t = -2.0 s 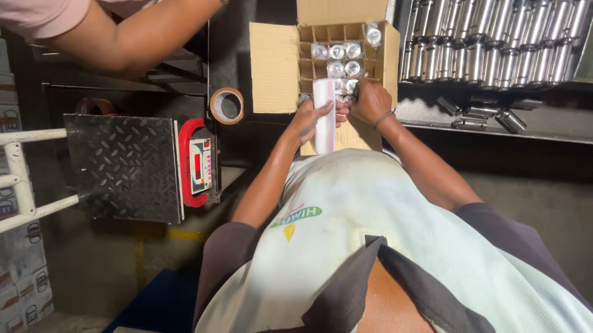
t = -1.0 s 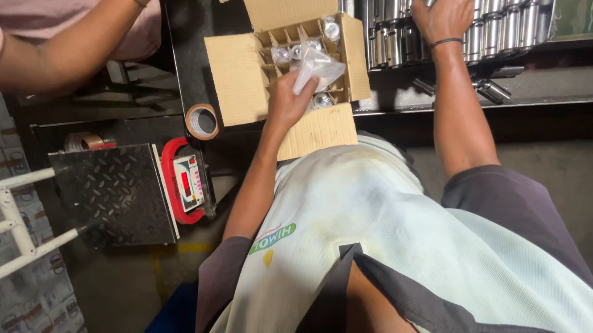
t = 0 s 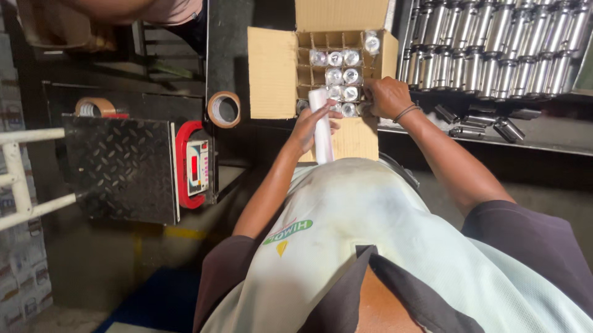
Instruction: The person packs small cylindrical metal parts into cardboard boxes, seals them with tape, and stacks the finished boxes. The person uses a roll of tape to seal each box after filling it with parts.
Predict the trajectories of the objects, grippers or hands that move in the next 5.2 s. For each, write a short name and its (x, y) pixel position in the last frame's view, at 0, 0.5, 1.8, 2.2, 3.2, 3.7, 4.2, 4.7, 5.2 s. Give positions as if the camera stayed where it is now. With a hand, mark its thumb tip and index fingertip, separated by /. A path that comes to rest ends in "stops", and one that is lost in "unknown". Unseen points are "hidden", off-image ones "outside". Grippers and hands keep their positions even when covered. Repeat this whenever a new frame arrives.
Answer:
folded bundle of plastic bags: (322, 127) (337, 105) (337, 115) (317, 129) (335, 110) (360, 101) (334, 92) (326, 126) (327, 133)
clear plastic bag: hidden (376, 107) (364, 121) (362, 107) hidden hidden hidden hidden hidden
shiny metal cylinder: hidden hidden (368, 131) (362, 107) hidden hidden hidden (369, 103) (369, 103)
clear plastic bag: hidden hidden hidden hidden (365, 99) (379, 117) (365, 82) (357, 130) (369, 87)
shiny metal cylinder: hidden hidden hidden hidden hidden hidden hidden (359, 135) (370, 87)
left hand: (330, 104)/(335, 102) (365, 87)/(362, 86) (350, 100)/(352, 102) (324, 103)/(325, 110) (354, 94)/(357, 89) (367, 107)/(361, 110) (346, 90)/(341, 89) (337, 101)/(340, 105) (336, 117)/(340, 115)
right hand: (369, 105)/(370, 93) (381, 95)/(385, 91) (376, 117)/(369, 109) (370, 120)/(359, 106) (371, 97)/(376, 98) (371, 120)/(382, 101) (441, 58)/(444, 60) (367, 117)/(360, 113) (359, 95)/(368, 72)

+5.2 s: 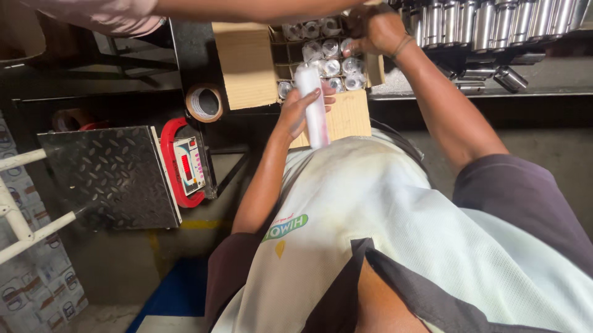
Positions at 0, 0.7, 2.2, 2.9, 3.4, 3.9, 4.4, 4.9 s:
folded bundle of plastic bags: (312, 105) (324, 85) (317, 96) (310, 96) (357, 78) (334, 94) (332, 74) (314, 72)
clear plastic bag: hidden (364, 67) (352, 95) hidden hidden hidden hidden hidden
shiny metal cylinder: hidden hidden (358, 107) (347, 26) stops
clear plastic bag: hidden hidden hidden hidden (356, 57) (363, 73) (351, 67) (334, 45)
left hand: (318, 86)/(324, 83) (345, 60)/(346, 58) (325, 69)/(331, 70) (309, 79)/(309, 68) (342, 67)/(348, 55) (345, 58)/(351, 51) (341, 80)/(334, 77) (329, 71)/(320, 73)
right hand: (340, 57)/(347, 30) (374, 56)/(375, 58) (362, 92)/(356, 84) (320, 72)/(335, 58) (369, 62)/(371, 70) (368, 59)/(369, 71) (377, 73)/(378, 42) (397, 66)/(384, 76)

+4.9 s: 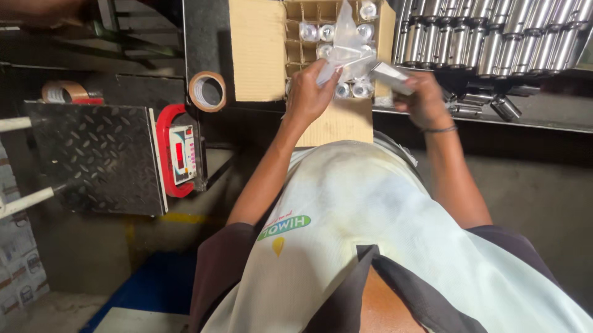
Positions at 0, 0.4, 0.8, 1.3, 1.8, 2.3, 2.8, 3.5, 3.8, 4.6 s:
folded bundle of plastic bags: (326, 72) (291, 108) (294, 110) (325, 90) (350, 72) (349, 69) (304, 102) (284, 118) (291, 111) (344, 66)
clear plastic bag: (349, 48) (318, 94) (297, 70) hidden hidden hidden hidden hidden hidden hidden
shiny metal cylinder: (393, 78) (323, 97) (297, 72) stops
clear plastic bag: hidden hidden hidden (360, 67) (375, 74) (367, 65) (332, 83) (309, 71) hidden hidden
shiny metal cylinder: hidden hidden hidden hidden hidden (428, 54) (343, 91) (309, 71) hidden hidden
left hand: (341, 73)/(332, 74) (280, 69)/(290, 76) (284, 92)/(293, 84) (329, 68)/(337, 59) (364, 80)/(363, 71) (358, 71)/(347, 76) (307, 69)/(310, 66) (278, 92)/(278, 93) (282, 92)/(283, 82) (353, 79)/(350, 80)
right hand: (408, 76)/(394, 85) (326, 85)/(317, 78) (297, 68)/(292, 54) (388, 55)/(388, 68) (382, 88)/(401, 55) (443, 49)/(426, 64) (343, 85)/(341, 77) (307, 72)/(306, 65) (310, 66)/(313, 55) (404, 75)/(413, 49)

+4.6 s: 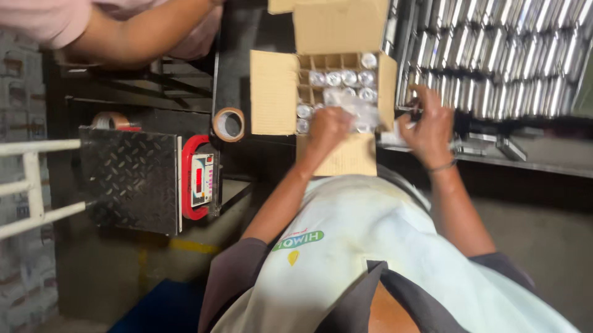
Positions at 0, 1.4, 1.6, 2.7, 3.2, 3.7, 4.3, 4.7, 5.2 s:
thick stack of plastic bags: hidden hidden hidden hidden hidden hidden (106, 9) (250, 86) (353, 174)
left hand: (358, 119)/(355, 120) (296, 124)/(304, 134) (294, 126)/(302, 136) (152, 24)/(151, 26) (101, 24)/(85, 23) unknown
right hand: (405, 117)/(412, 95) (327, 97)/(328, 92) (325, 91)/(333, 73) (347, 89)/(347, 79) (343, 70)/(347, 65) (361, 87)/(366, 83) (320, 75)/(321, 63) (281, 101)/(273, 83) (389, 175)/(370, 142)

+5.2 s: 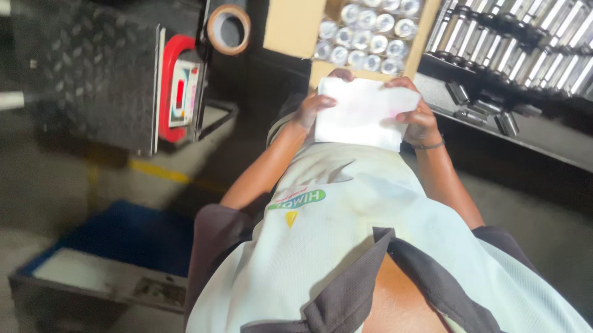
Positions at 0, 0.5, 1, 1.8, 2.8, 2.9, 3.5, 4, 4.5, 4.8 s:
thick stack of plastic bags: (363, 114) (373, 110) (391, 54) (438, 85) (396, 124) (394, 110) (375, 29) (392, 26) (400, 29) (373, 37)
left hand: (330, 106)/(348, 79) (340, 81)/(359, 79) (413, 27)/(419, 23) (463, 98)/(472, 85) (428, 107)/(436, 111) (420, 86)/(428, 88) (397, 47)/(393, 41) (408, 50)/(407, 41) outside (389, 23)/(386, 21)
right hand: (400, 121)/(387, 82) (397, 118)/(396, 101) (393, 101)/(402, 69) (401, 88)/(409, 58) (376, 101)/(378, 76) (374, 76)/(377, 59) (377, 60)/(375, 68) (391, 56)/(384, 58) (393, 55)/(387, 67) (378, 65)/(381, 72)

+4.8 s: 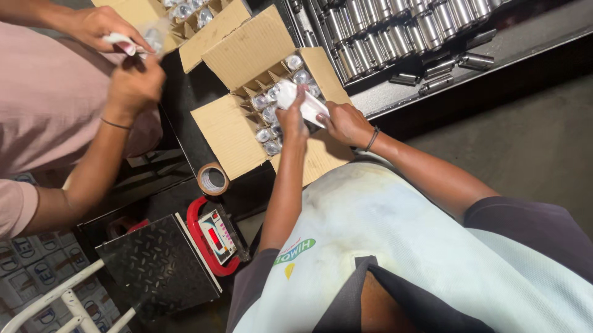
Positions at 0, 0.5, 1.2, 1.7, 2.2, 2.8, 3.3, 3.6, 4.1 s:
thick stack of plastic bags: (302, 104) (323, 100) (322, 118) (310, 101) (282, 113) (311, 146) (277, 175) (280, 173) (299, 138)
clear plastic bag: hidden hidden (361, 77) (334, 102) (295, 95) (279, 142) (257, 115) (262, 122) hidden
shiny metal cylinder: hidden hidden hidden hidden (345, 56) (305, 113) (260, 112) (262, 122) (259, 125)
left hand: (304, 86)/(304, 85) (328, 86)/(333, 80) (314, 96)/(320, 90) (331, 105)/(325, 104) (293, 104)/(286, 108) (321, 150)/(313, 140) (253, 152)/(260, 153) (267, 156)/(276, 147) (305, 108)/(309, 110)
right hand: (319, 118)/(328, 118) (332, 120)/(337, 108) (365, 65)/(363, 71) (344, 98)/(345, 63) (353, 56)/(356, 70) (316, 113)/(318, 100) (268, 122)/(264, 111) (260, 124)/(253, 108) (336, 100)/(338, 99)

